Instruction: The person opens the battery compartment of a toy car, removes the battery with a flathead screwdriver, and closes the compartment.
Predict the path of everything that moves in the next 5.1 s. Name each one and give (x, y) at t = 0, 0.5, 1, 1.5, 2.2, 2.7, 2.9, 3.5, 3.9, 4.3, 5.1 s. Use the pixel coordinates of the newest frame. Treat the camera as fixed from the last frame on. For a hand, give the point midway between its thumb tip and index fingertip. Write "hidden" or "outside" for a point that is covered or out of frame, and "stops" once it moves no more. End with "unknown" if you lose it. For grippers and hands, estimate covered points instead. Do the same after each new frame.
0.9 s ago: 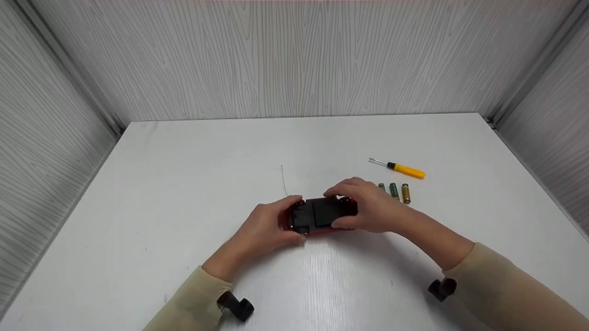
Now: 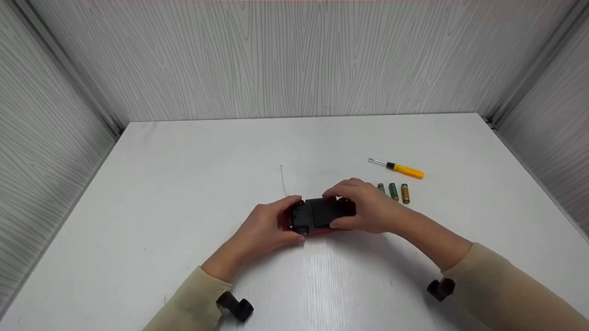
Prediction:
right hand: (324, 208) (323, 209) (324, 209) (329, 207) (330, 207) (330, 208) (330, 208) (330, 208) (329, 207) (330, 206) (355, 208)

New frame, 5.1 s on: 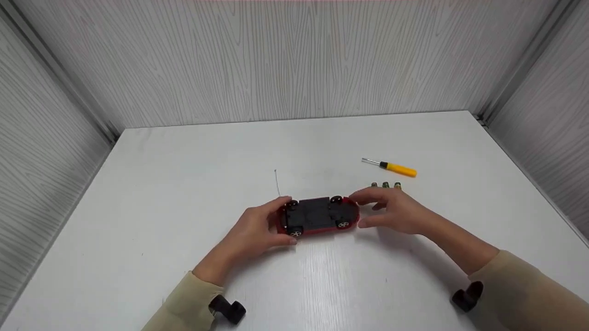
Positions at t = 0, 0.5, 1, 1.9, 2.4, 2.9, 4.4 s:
red toy car: (318, 215) (317, 217) (317, 216) (319, 210) (325, 204) (324, 205) (321, 199)
black battery cover: (316, 212) (316, 212) (316, 212) (318, 207) (322, 198) hidden hidden
left hand: (290, 215) (283, 215) (283, 216) (285, 211) (285, 203) (284, 198) (280, 189)
right hand: (349, 207) (348, 211) (347, 211) (351, 203) (358, 196) (360, 197) (355, 195)

